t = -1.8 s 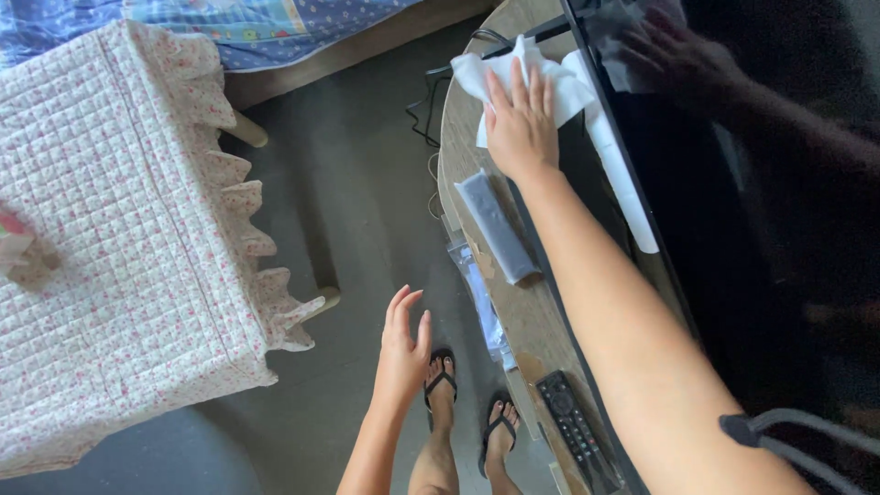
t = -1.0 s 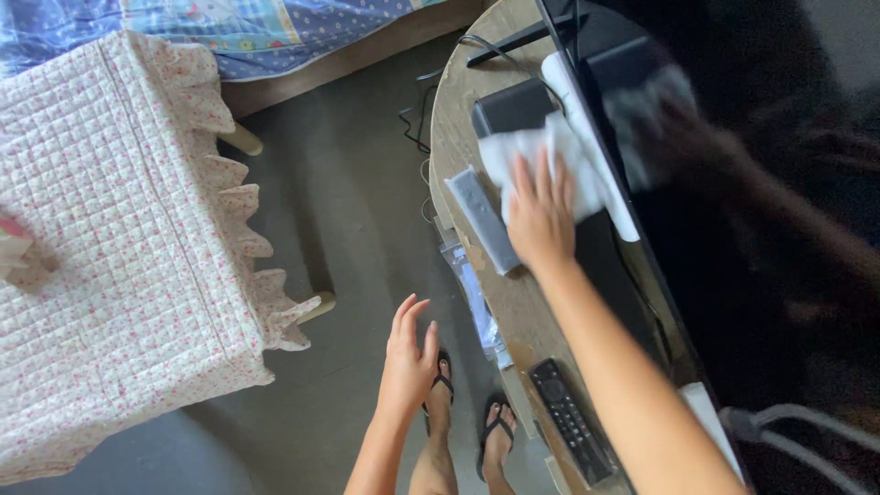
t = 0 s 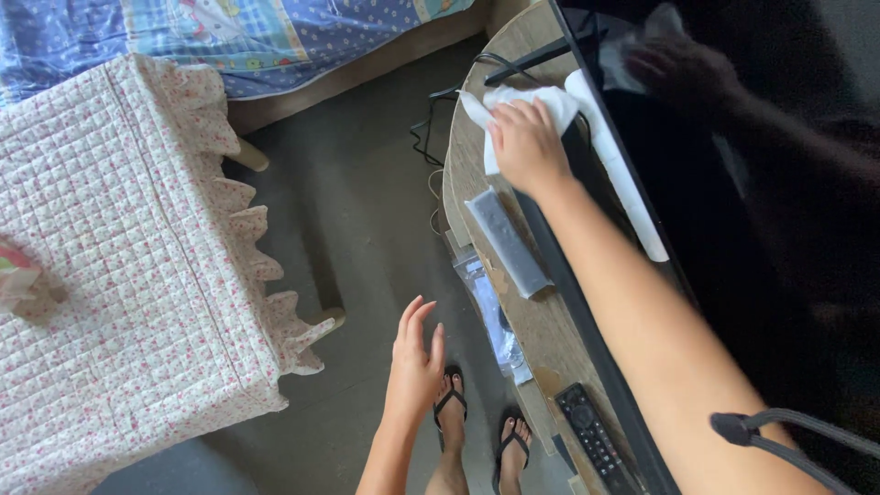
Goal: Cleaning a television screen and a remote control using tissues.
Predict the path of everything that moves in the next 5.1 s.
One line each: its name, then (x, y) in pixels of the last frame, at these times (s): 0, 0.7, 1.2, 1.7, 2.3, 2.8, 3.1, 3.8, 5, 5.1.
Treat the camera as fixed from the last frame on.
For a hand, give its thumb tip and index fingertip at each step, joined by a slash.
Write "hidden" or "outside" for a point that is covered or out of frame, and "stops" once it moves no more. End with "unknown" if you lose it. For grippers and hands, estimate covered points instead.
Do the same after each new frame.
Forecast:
white tissue: (523, 113) (514, 95) (529, 105) (555, 184) (608, 317) (561, 197) (620, 375) (585, 284) outside outside
left hand: (441, 330)/(431, 305) (443, 327)/(434, 300) (436, 328)/(426, 301) (445, 331)/(435, 304) (481, 386)/(468, 353) (504, 406)/(490, 370) (516, 424)/(503, 387) (525, 465)/(511, 428) outside/(525, 471) outside/(528, 475)
right hand: (491, 126)/(496, 120) (482, 118)/(486, 87) (500, 134)/(500, 111) (520, 224)/(524, 184) (572, 352)/(576, 311) (526, 231)/(527, 193) (586, 413)/(590, 372) (548, 315)/(551, 280) outside outside

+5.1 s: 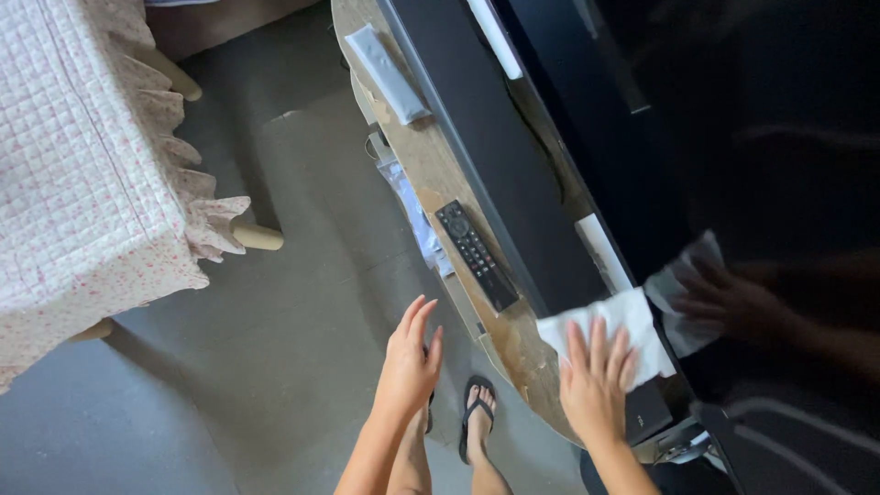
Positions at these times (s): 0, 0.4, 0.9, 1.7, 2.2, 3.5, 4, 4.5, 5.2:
white tissue: (606, 336) (519, 184) (594, 380) (618, 387) (546, 231) (537, 248) (510, 142) (491, 73) outside
left hand: (441, 333)/(432, 303) (445, 336)/(436, 305) (452, 348)/(442, 317) (450, 363)/(439, 329) (459, 365)/(447, 333) (471, 361)/(462, 330) (440, 256)/(432, 229) (406, 160)/(400, 139) (388, 153)/(379, 135)
right hand: (563, 365)/(577, 325) (480, 221)/(480, 181) (559, 411)/(575, 372) (579, 416)/(589, 377) (512, 254)/(519, 215) (537, 245)/(547, 231) (490, 134)/(506, 107) (484, 51)/(500, 40) outside

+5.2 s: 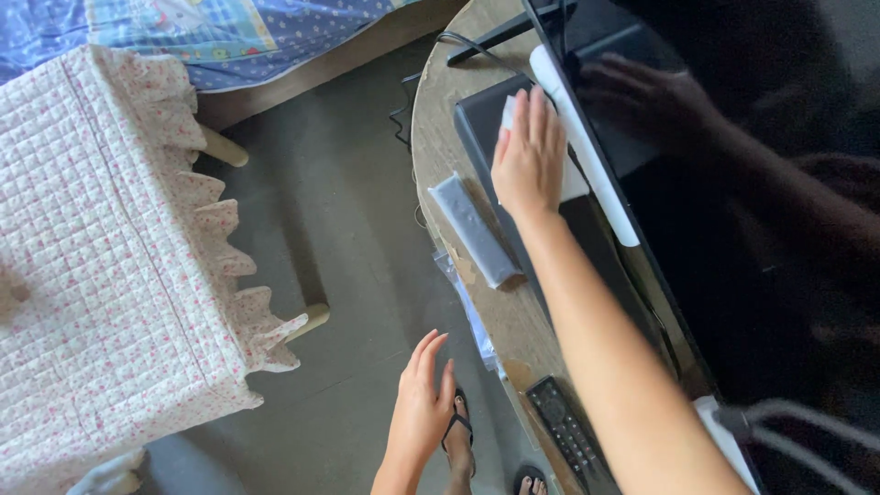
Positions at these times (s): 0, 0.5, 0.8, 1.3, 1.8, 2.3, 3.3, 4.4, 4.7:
white tissue: (529, 138) (499, 114) (494, 92) (518, 98) (491, 102) (465, 107) (520, 179) (609, 156) (608, 204)
left hand: (451, 369)/(440, 339) (446, 369)/(436, 338) (440, 369)/(430, 338) (440, 366)/(430, 337) (442, 367)/(431, 336) (441, 372)/(429, 342) (441, 398)/(426, 367) (461, 429)/(445, 397) (465, 432)/(447, 399)
right hand: (503, 131)/(525, 89) (477, 132)/(521, 89) (457, 121)/(479, 72) (462, 91)/(460, 67) (451, 93)/(437, 59) (450, 145)/(442, 106) (513, 247)/(502, 207) (620, 206)/(616, 158) (628, 259)/(616, 216)

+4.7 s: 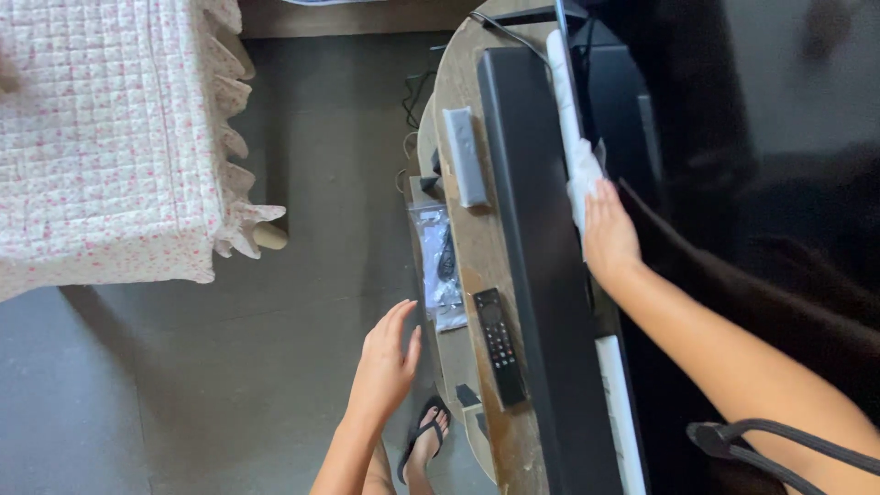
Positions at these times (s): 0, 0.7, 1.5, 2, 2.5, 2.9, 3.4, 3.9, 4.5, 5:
white tissue: (584, 179) (587, 341) (611, 481) outside outside outside outside outside outside outside
left hand: (419, 334)/(410, 302) (430, 394)/(425, 360) outside/(395, 484) outside outside outside outside unknown
right hand: (590, 230)/(589, 191) (603, 417)/(588, 366) outside outside outside outside outside outside outside outside

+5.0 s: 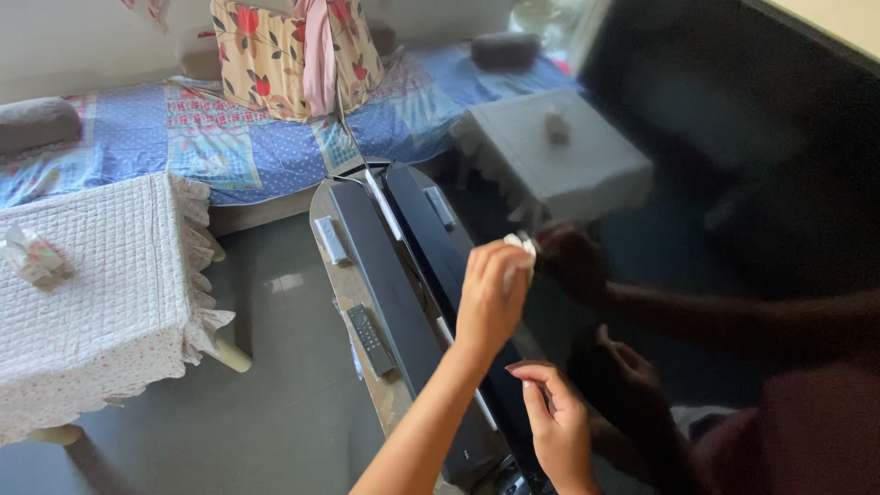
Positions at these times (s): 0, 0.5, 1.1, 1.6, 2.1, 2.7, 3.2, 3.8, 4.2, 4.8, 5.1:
white tissue: (518, 253) (508, 217) (512, 217) (516, 242) (529, 275) (530, 264) (516, 237) (506, 217) (514, 257) (521, 272) (502, 216)
left hand: (524, 267)/(524, 255) (515, 229)/(514, 215) (520, 227)/(515, 213) (519, 263)/(520, 248) (532, 294)/(536, 279) (533, 285)/(536, 276) (521, 250)/(509, 232) (513, 230)/(501, 212) (518, 270)/(507, 252) (525, 283)/(515, 263) (510, 227)/(497, 203)

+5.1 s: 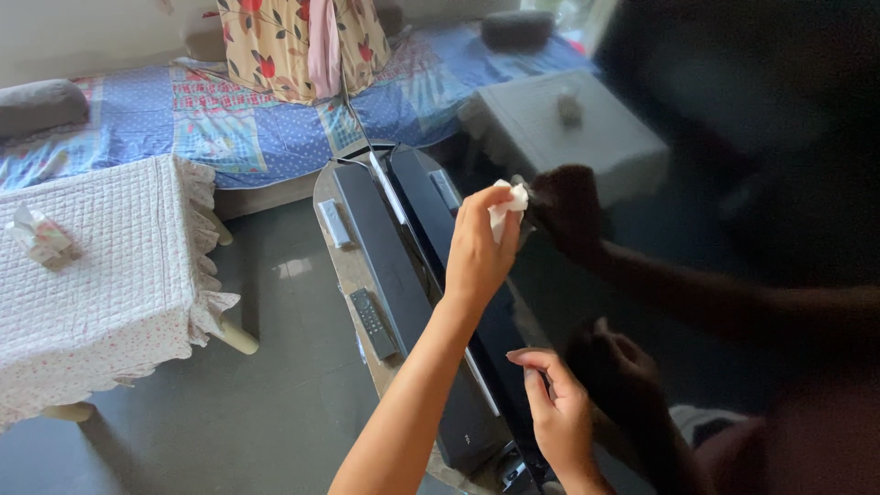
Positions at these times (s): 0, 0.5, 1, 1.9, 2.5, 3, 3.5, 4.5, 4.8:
white tissue: (507, 202) (513, 246) (530, 220) (504, 215) (501, 207) (520, 196) (509, 197) (502, 226) (496, 264)
left hand: (515, 214)/(502, 189) (520, 257)/(508, 238) (539, 231)/(521, 211) (505, 219)/(484, 201) (499, 213)/(476, 193) (513, 203)/(490, 183) (506, 200)/(487, 183) (498, 229)/(482, 212) (489, 263)/(476, 247)

